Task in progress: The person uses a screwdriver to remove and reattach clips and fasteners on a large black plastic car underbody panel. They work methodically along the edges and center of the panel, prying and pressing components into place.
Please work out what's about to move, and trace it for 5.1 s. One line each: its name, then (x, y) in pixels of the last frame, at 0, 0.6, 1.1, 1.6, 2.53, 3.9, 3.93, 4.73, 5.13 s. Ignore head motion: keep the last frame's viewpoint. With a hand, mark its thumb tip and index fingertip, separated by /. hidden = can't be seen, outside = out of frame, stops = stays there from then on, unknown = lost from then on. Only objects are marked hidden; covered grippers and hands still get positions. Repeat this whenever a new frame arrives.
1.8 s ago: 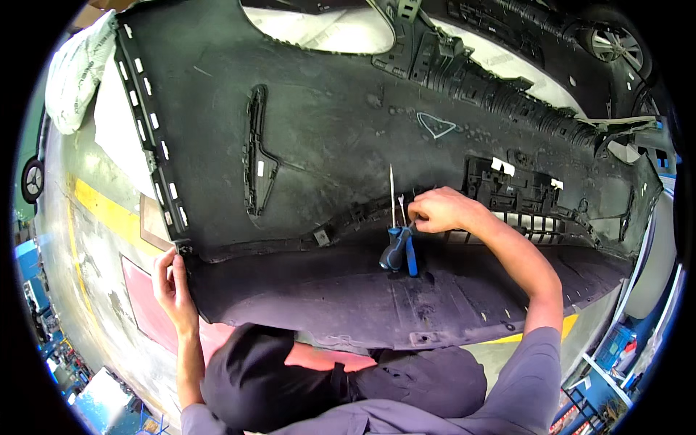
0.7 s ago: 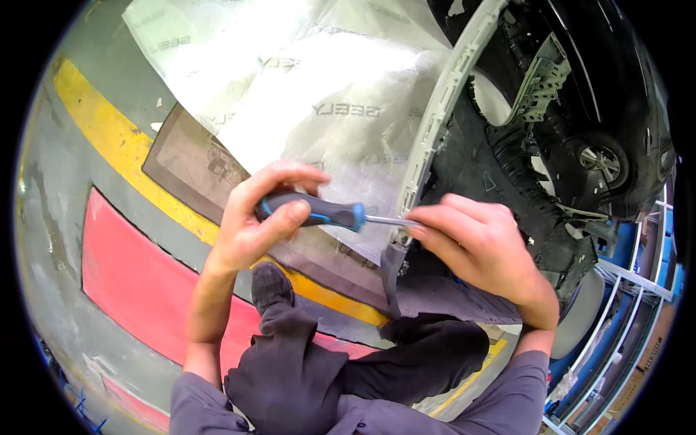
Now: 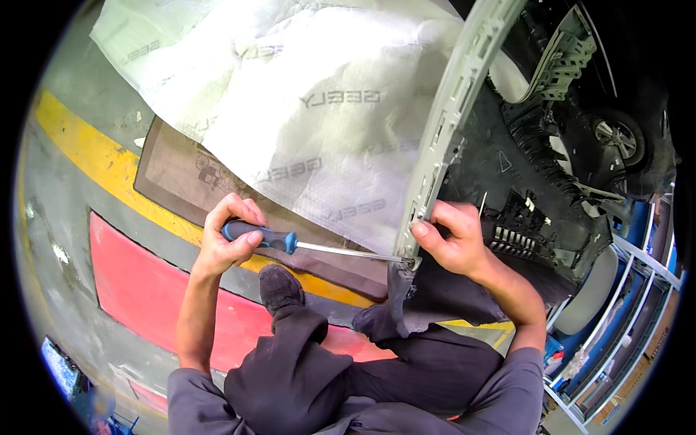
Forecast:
blue and black long-shaft screwdriver: (291, 243) (286, 262) (284, 262) (284, 257) (285, 256) (273, 233) (273, 232) (272, 239) (269, 229)
left hand: (259, 235)/(249, 222) (246, 267)/(239, 256) (246, 266)/(239, 255) (244, 260)/(237, 250) (247, 257)/(240, 246) (216, 231)/(215, 202) (215, 230)/(214, 203) (213, 237)/(212, 206) (203, 206)/(215, 215)
right hand: (408, 225)/(424, 229) (395, 218)/(411, 229) (395, 215)/(409, 229) (394, 214)/(414, 229) (393, 215)/(413, 229) (393, 212)/(411, 226) stops

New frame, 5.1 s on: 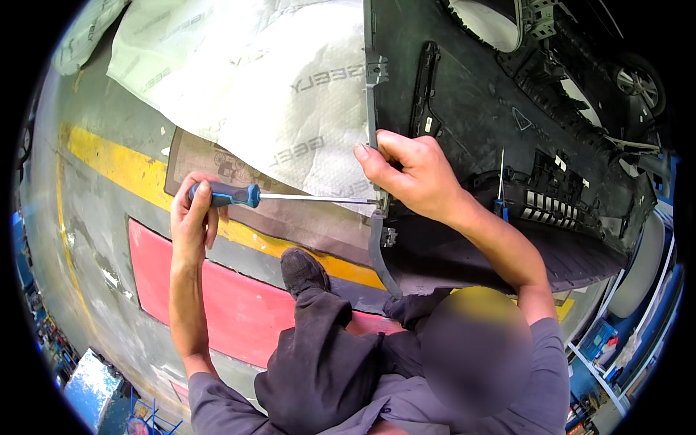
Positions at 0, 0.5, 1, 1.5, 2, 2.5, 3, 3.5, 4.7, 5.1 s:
blue and black long-shaft screwdriver: (263, 197) (262, 198) (258, 197) (259, 197) (258, 198) (236, 179) (240, 181) (251, 185) (255, 188) (258, 187)
left hand: (201, 178)/(216, 189) (197, 181)/(212, 184) (187, 176)/(210, 179) (199, 187)/(204, 172) (187, 181)/(208, 191) (180, 184)/(196, 162) (173, 177)/(191, 159) (198, 167)/(225, 177) (201, 159)/(231, 180) (213, 164)/(232, 187)
right hand: (359, 157)/(389, 172) (358, 159)/(390, 172) (358, 160)/(388, 174) (359, 159)/(391, 173) (283, 182)/(292, 153) (238, 199)/(246, 179) (234, 200)/(238, 173) (248, 205)/(254, 170) (245, 204)/(269, 187) (245, 200)/(273, 190)

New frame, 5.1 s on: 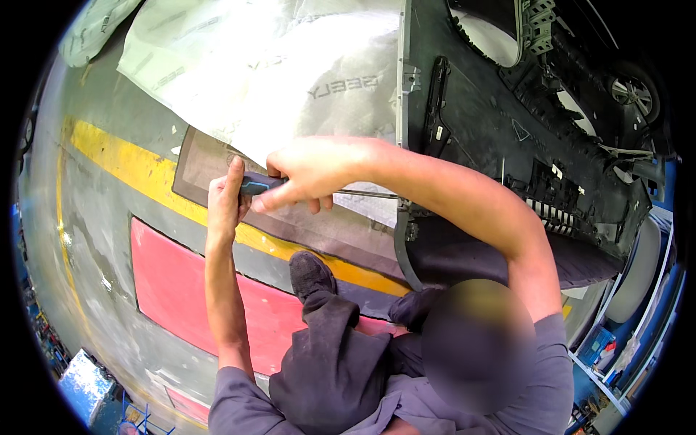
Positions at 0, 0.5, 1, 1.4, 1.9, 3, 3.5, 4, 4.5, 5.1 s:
blue and black long-shaft screwdriver: (278, 185) (280, 185) (282, 186) (270, 187) (250, 177) (220, 213) (187, 205) (549, 116) (552, 249) (536, 226)
left hand: (233, 161)/(249, 185) (224, 167)/(241, 181) (222, 162)/(247, 176) (219, 169)/(236, 189) (231, 191)/(258, 181) (387, 202)/(386, 188) (371, 208)/(366, 192) (319, 193)/(321, 184) (327, 160)/(329, 151) (329, 182)/(329, 171)
right hand: (269, 195)/(293, 189) (273, 201)/(290, 179) (273, 201)/(277, 172) (257, 211)/(267, 177) (246, 196)/(254, 179) (219, 212)/(251, 211) (193, 230)/(205, 197) (566, 44)/(493, 75) (581, 230)/(575, 232) (526, 231)/(532, 232)

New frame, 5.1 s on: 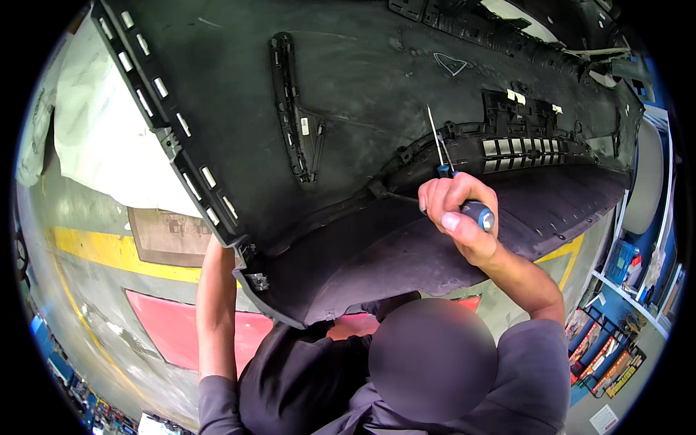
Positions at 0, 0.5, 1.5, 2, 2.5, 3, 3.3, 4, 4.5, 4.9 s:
blue and black long-shaft screwdriver: (462, 211) (447, 212) (445, 212) (424, 246) (412, 234) (402, 218) (407, 212) (405, 234) (400, 244) hidden
left hand: (243, 209)/(241, 198) (258, 165)/(257, 156) (249, 216)/(248, 207) (243, 218)/(242, 212) (237, 215)/(238, 211) (230, 179)/(232, 175) (169, 194)/(169, 187) (314, 280)/(328, 266) (314, 251)/(327, 238) (358, 114)/(370, 92)
right hand: (444, 223)/(459, 219) (427, 223)/(442, 220) (428, 223)/(440, 216) (407, 265)/(414, 255) (404, 231)/(418, 219) (400, 244)/(408, 228) (398, 229)/(427, 210) (401, 238)/(413, 214) (397, 247)/(408, 228) (392, 249)/(406, 232)

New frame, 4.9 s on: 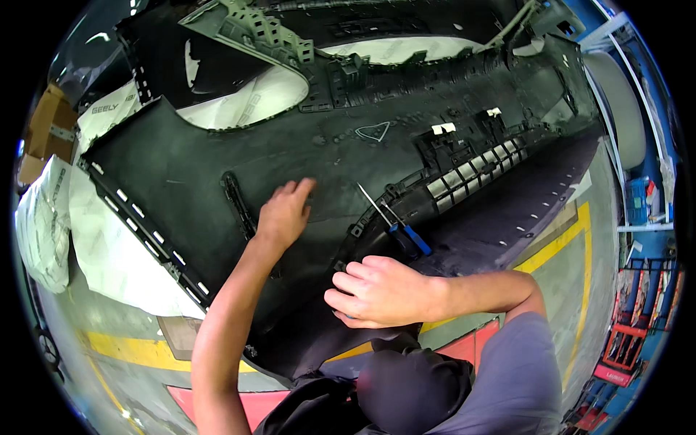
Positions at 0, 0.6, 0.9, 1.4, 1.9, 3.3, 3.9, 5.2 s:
left hand: (305, 214)/(308, 193) (269, 341)/(263, 331) (281, 347)/(276, 338) (274, 347)/(273, 339) stops
right hand: (344, 311)/(348, 295) (351, 299)/(343, 281) (341, 297)/(350, 277) (337, 302)/(345, 283) (346, 297)/(349, 279) (363, 293)/(368, 273) (354, 290)/(364, 274) (359, 297)/(352, 274)

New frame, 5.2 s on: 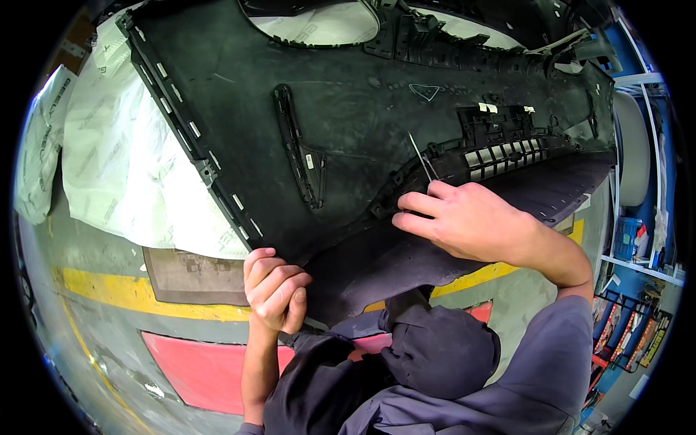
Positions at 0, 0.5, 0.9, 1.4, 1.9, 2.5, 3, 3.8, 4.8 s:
blue and black long-shaft screwdriver: hidden hidden (448, 181) (421, 198) (410, 202) (471, 183) (517, 109) (527, 107) (527, 125)
left hand: (307, 287)/(304, 278) (308, 286)/(307, 279) (309, 284)/(308, 278) (313, 286)/(312, 279) (315, 289)/(304, 292) (315, 287)/(298, 295) (329, 256)/(319, 274) (504, 126)/(486, 113) (502, 226)/(490, 197)
right hand: (417, 238)/(416, 212) (429, 206)/(415, 191) (406, 207)/(405, 203) (378, 213)/(390, 198) (383, 217)/(391, 209) (465, 188)/(475, 183) (512, 114)/(512, 112) (532, 112)/(530, 111) (536, 127)/(530, 123)

